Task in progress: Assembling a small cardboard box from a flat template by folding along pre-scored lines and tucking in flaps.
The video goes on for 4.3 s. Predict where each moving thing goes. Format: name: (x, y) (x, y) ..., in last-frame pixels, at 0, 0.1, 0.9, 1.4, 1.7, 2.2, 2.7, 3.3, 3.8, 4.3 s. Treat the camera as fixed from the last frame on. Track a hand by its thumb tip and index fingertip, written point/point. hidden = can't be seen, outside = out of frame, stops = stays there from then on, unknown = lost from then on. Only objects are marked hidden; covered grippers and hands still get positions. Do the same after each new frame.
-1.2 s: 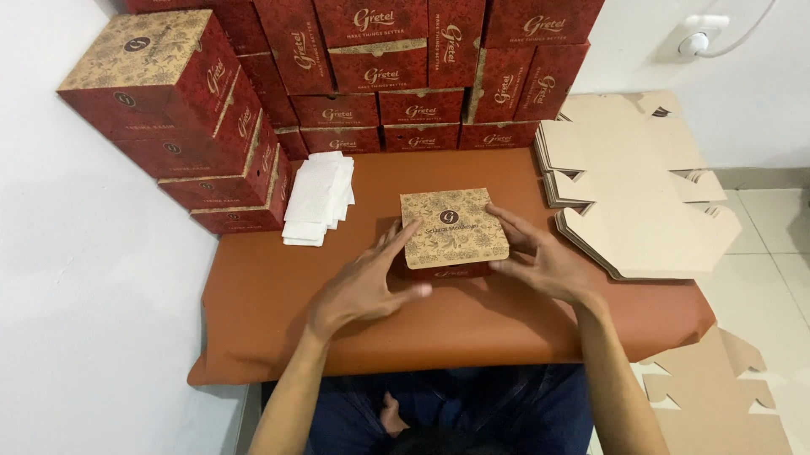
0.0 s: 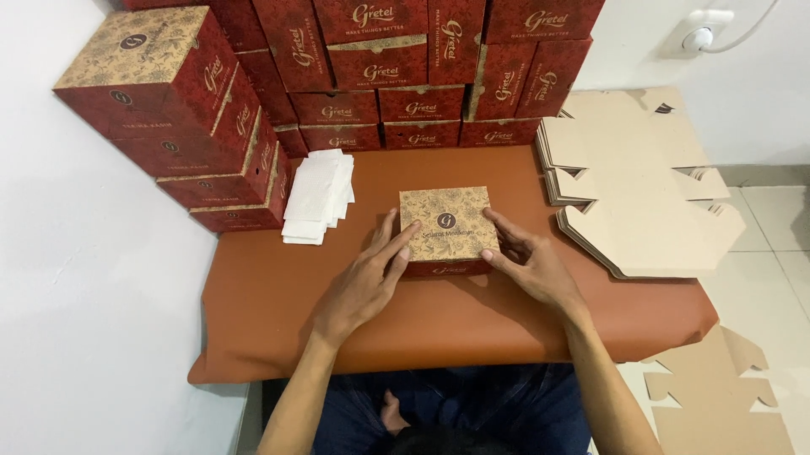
red cardboard box with tan patterned lid: (448, 230) (448, 230) (447, 228) (448, 230) (448, 229) (448, 228) (448, 230) (427, 224) (264, 135) (74, 9)
left hand: (408, 250)/(422, 220) (409, 249)/(424, 219) (430, 248)/(431, 214) (430, 248)/(430, 211) (431, 247)/(414, 209) (440, 280)/(419, 217) (429, 277)/(418, 219) (417, 276)/(395, 224) (307, 220)/(216, 172) (161, 95)/(19, 25)
right hand: (484, 257)/(488, 207) (483, 256)/(487, 207) (479, 243)/(467, 231) (471, 258)/(466, 234) (469, 263)/(465, 232) (475, 264)/(475, 230) (476, 266)/(476, 228) (465, 250)/(462, 214) (353, 126)/(339, 89) outside

